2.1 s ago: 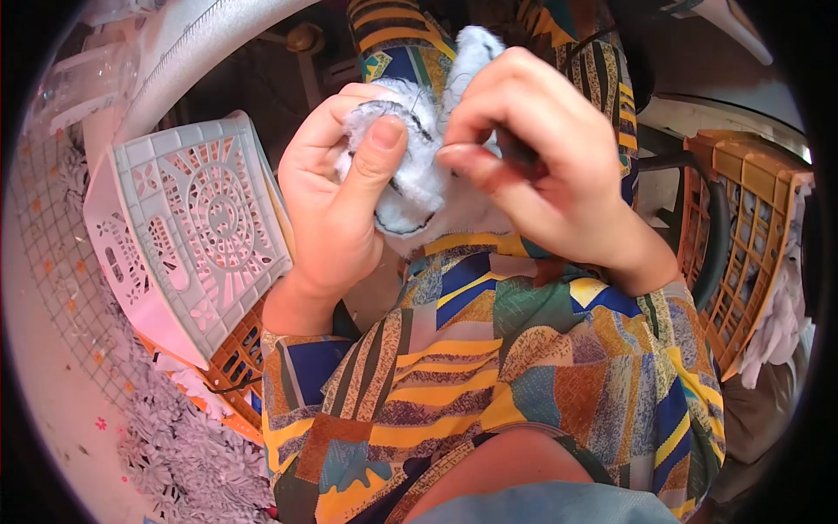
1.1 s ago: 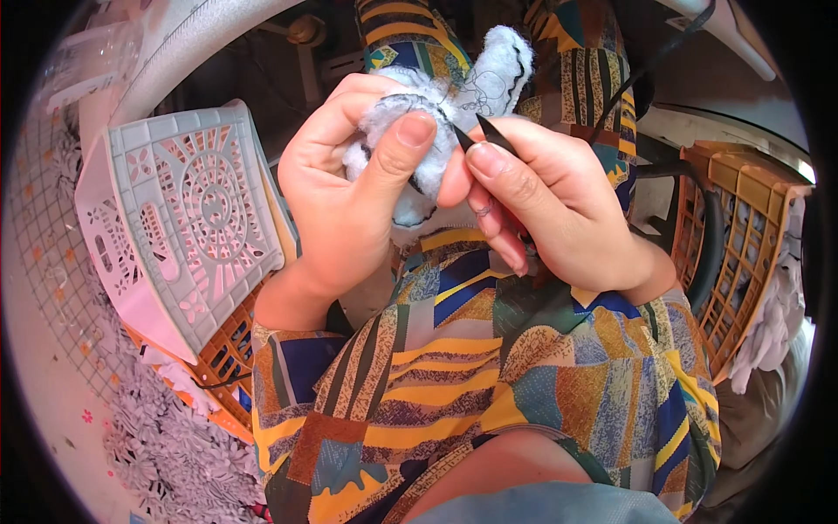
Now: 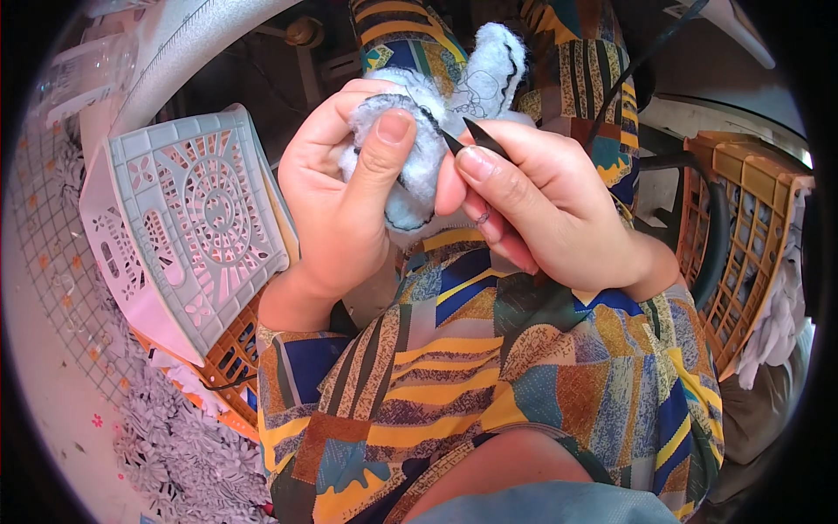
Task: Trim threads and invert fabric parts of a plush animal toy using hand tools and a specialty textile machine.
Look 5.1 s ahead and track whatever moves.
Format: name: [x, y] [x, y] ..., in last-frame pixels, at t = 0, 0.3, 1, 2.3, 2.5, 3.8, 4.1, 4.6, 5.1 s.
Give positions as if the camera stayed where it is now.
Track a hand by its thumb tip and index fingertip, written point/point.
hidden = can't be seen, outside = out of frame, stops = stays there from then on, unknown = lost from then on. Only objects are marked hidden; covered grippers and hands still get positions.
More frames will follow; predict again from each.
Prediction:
white plush piece with black seams: [426, 144] [444, 151] [444, 163] [436, 159] [439, 159] [449, 168] [432, 163] [477, 155] [480, 150]
red-handled thread snips on a cord: [491, 160] [544, 131] [537, 111] [532, 116] [535, 122] [640, 127] [543, 144] [761, 119] hidden
left hand: [406, 117]/[414, 121] [410, 119]/[413, 126] [429, 132]/[424, 128] [413, 114]/[419, 113] [416, 113]/[423, 109] [361, 76]/[382, 90] [373, 74]/[392, 85] [496, 177]/[452, 121] [467, 151]/[453, 113]
right hand: [471, 152]/[448, 203] [523, 99]/[484, 150] [498, 110]/[484, 114] [463, 126]/[474, 122] [492, 123]/[488, 118] [602, 149]/[613, 104] [495, 152]/[504, 132] unknown

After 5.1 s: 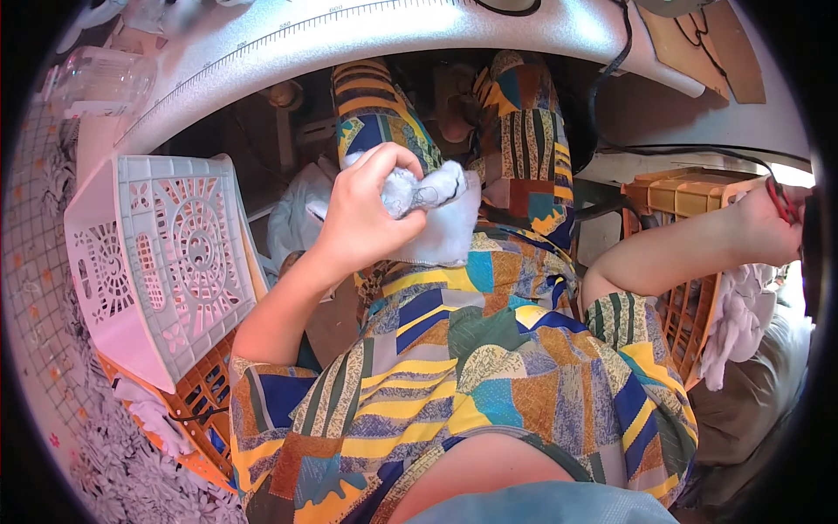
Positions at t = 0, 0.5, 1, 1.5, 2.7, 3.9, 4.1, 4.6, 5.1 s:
white plush piece with black seams: [429, 207] [401, 197] [428, 211] [435, 213] [414, 205] [517, 195] [556, 186] [566, 191] [568, 162]
red-handled thread snips on a cord: [783, 203] [440, 200] [647, 137] [535, 152] [679, 151] [622, 147] [631, 142] [613, 116] [520, 70]
left hand: [419, 208]/[409, 177] [431, 212]/[407, 163] [415, 206]/[416, 186] [409, 203]/[418, 185] [369, 176]/[383, 181] [544, 197]/[540, 166] [576, 182]/[576, 166] [588, 159]/[583, 142] [535, 96]/[526, 92]

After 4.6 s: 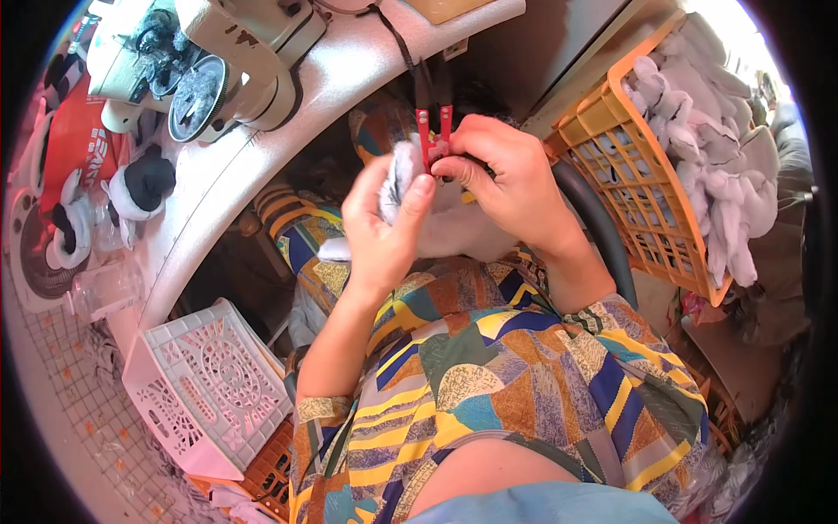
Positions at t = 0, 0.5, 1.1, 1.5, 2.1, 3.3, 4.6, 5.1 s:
white plush piece with black seams: [432, 220] [401, 206] [367, 256] [312, 323] [274, 390] [245, 384] [246, 360] [248, 388]
red-handled thread snips on a cord: [433, 124] [315, 171] [268, 247] [177, 383] [161, 441] [159, 442] [169, 429] [171, 449]
left hand: [432, 181]/[426, 166] [333, 185]/[337, 177] [287, 257]/[289, 241] [188, 379]/[199, 370] [316, 378]/[291, 373] [245, 419]/[241, 400] [179, 423]/[186, 415] [231, 432]/[237, 423]
right hand: [444, 175]/[443, 159] [535, 97]/[525, 102] [465, 170]/[468, 169] [499, 96]/[495, 98] [462, 104]/[454, 99] [724, 207]/[696, 172] unknown

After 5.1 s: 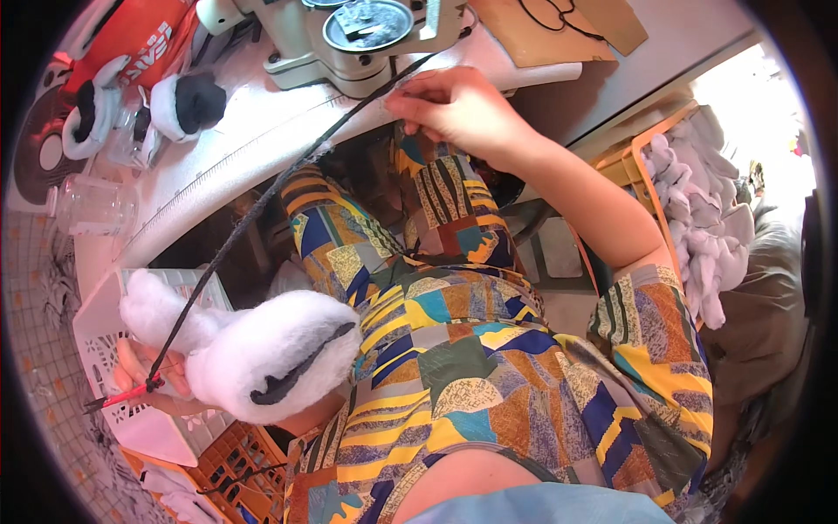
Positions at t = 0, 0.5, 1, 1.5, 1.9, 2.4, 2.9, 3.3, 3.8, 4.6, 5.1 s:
white plush piece with black seams: [246, 347] [251, 350] [254, 347] [247, 335] [254, 294] [254, 303] [263, 260] [301, 236] [97, 107] [168, 72] [169, 78]
red-handled thread snips on a cord: [124, 396] [126, 390] [129, 377] [119, 355] [116, 299] [115, 301] [174, 273] [336, 201] hidden hidden hidden
left hand: [210, 396]/[220, 387] [334, 396]/[340, 389] [350, 364]/[349, 353] [319, 404]/[322, 385] [299, 403]/[307, 379] [215, 376]/[219, 349] [179, 278]/[180, 275] [344, 229]/[325, 209] [31, 211]/[34, 220] [214, 82]/[201, 59] [225, 103]/[217, 90]
right hand: [402, 111]/[400, 109] [387, 127]/[383, 128] [495, 134]/[491, 143] [528, 160]/[530, 157] [514, 147]/[515, 138] [480, 120]/[490, 136] [516, 178]/[511, 177] [313, 224]/[282, 188] [438, 219]/[435, 201] outside outside

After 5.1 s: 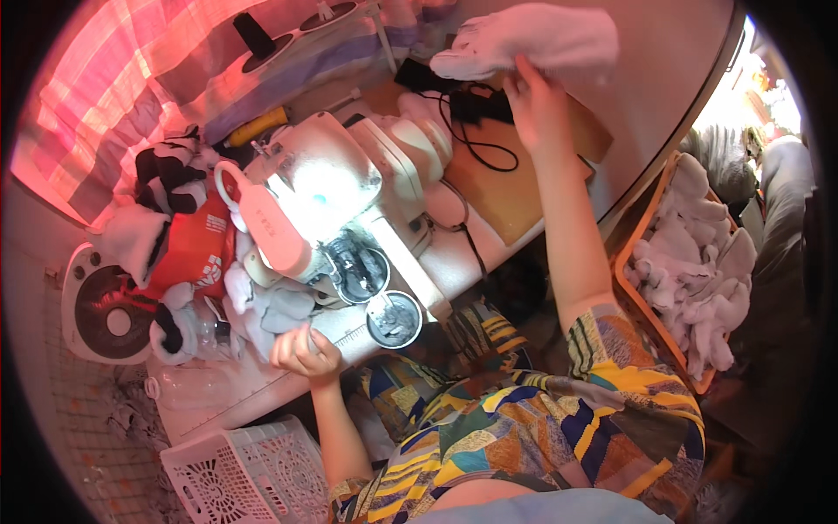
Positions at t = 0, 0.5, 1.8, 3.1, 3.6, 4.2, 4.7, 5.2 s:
white plush glove-shaped piece with black lining: [530, 39] [502, 248] [519, 256] [495, 348] [471, 358] [467, 349] [459, 358] [458, 365]
left hand: [313, 332]/[306, 328] [516, 303]/[499, 277] [547, 326]/[543, 315] [455, 331]/[488, 318] [498, 355]/[471, 353] [474, 344]/[455, 343] [467, 352]/[463, 338] [474, 366]/[469, 358]
right hand: [521, 61]/[522, 56] [475, 276]/[473, 251] [546, 245]/[554, 242] [530, 303]/[513, 294] [481, 351]/[486, 334] [480, 337]/[476, 298] [480, 352]/[467, 304] [478, 350]/[466, 332]

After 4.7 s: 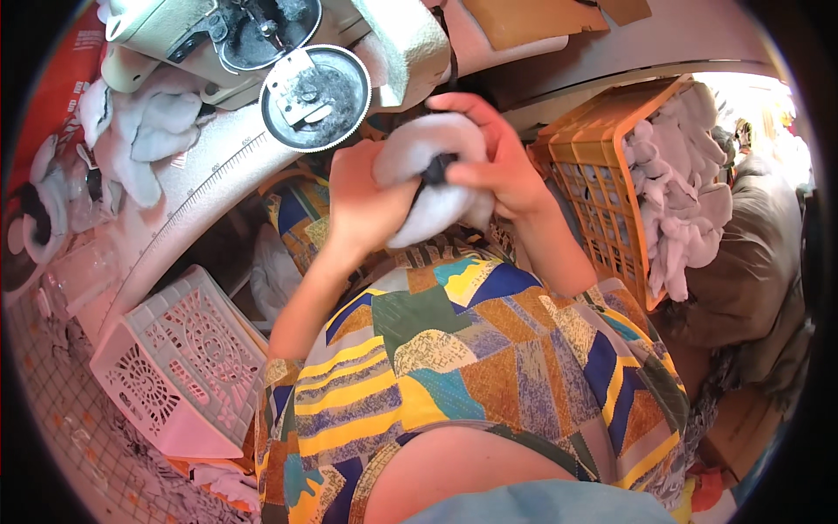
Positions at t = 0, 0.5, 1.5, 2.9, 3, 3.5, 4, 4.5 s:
white plush glove-shaped piece with black lining: [436, 177] [444, 187] [455, 163] [433, 189] [455, 164] [461, 176] [431, 194] [465, 153]
left hand: [422, 174]/[418, 152] [435, 197]/[431, 183] [437, 200]/[427, 189] [403, 180]/[392, 153] [442, 216]/[443, 198] [447, 214]/[448, 193] [399, 173]/[415, 142] [453, 187]/[452, 175]
right hand: [449, 175]/[435, 104] [441, 173]/[431, 143] [442, 137]/[456, 106] [434, 190]/[428, 110] [429, 148]/[451, 112] [432, 149]/[454, 108] [451, 204]/[404, 107] [448, 123]/[472, 84]

